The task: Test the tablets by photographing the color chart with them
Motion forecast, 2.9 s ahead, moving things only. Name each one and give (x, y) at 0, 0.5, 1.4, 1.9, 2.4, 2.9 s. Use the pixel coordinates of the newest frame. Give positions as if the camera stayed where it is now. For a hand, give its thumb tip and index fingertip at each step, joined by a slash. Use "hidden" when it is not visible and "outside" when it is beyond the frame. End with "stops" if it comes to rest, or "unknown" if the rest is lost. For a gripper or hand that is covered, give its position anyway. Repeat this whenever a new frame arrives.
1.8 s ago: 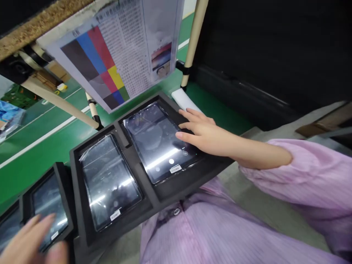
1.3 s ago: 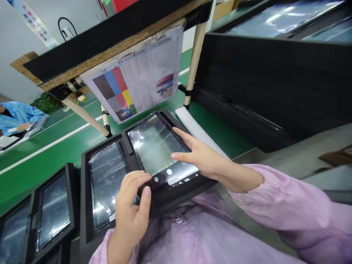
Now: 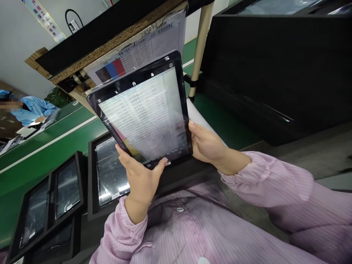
black tablet with protective film: (143, 114) (144, 116) (166, 143) (158, 145) stops
left hand: (163, 157)/(116, 144) (157, 159)/(117, 142) (135, 150)/(133, 139) (105, 171)/(107, 161) (105, 168)/(107, 161) (117, 168)/(122, 160)
right hand: (183, 120)/(167, 115) (183, 119)/(167, 115) (184, 95)/(172, 93) (159, 144)/(155, 142) (178, 137)/(171, 138) (186, 130)/(177, 127)

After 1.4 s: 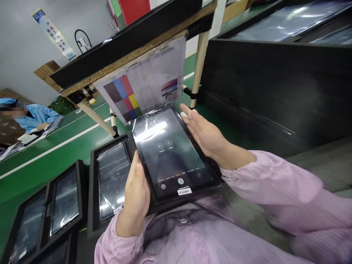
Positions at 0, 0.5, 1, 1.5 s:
black tablet with protective film: (171, 154) (162, 156) stops
left hand: (139, 161)/(136, 149) (107, 183)/(110, 172) (107, 179)/(109, 171) (120, 178)/(125, 170)
right hand: (187, 109)/(175, 105) (163, 155)/(159, 152) (182, 149)/(175, 149) (190, 142)/(181, 138)

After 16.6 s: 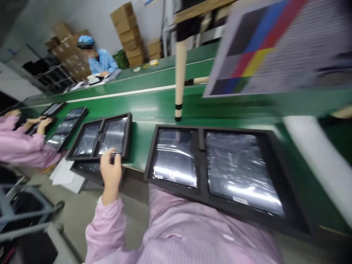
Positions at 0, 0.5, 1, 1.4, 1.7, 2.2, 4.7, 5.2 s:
black tablet with protective film: (87, 139) (83, 139) (97, 141) (171, 153) (173, 151) stops
black foam two-tablet tray: (101, 138) (100, 137) (117, 145) (200, 158) (199, 158) (207, 160) (216, 180) (216, 180)
white foam strip: (322, 165) (322, 165) (322, 165) (322, 165) (339, 172) (274, 174) hidden outside
left hand: (121, 155)/(118, 151) (92, 146)/(95, 147) (117, 175)/(118, 174) (200, 204)/(210, 217) (149, 191)/(149, 196) (143, 167)/(139, 160) (184, 184)/(185, 170) (160, 158)/(154, 150)

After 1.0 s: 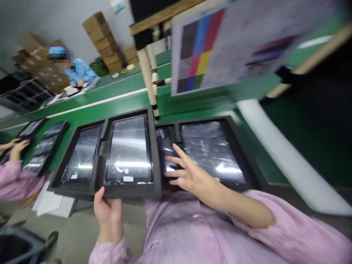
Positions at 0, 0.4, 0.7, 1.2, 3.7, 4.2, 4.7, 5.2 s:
black tablet with protective film: (81, 154) (154, 152) (158, 150) (158, 150) (158, 150) (158, 150) (157, 148) (206, 100)
black foam two-tablet tray: (103, 154) (180, 151) (180, 151) (187, 152) (193, 168) stops
white foam strip: (286, 161) (286, 161) (280, 141) (236, 151) hidden (327, 165) stops
left hand: (105, 184)/(107, 183) (183, 193)/(195, 202) (139, 192)/(140, 197) (132, 171)/(128, 165) (169, 178)/(169, 165) (144, 158)/(138, 152) (144, 152)/(139, 143) (182, 139)/(174, 124)
right hand: (176, 176)/(176, 147) (256, 149)/(252, 135) (292, 164)/(312, 155) (260, 155)/(254, 145) unknown

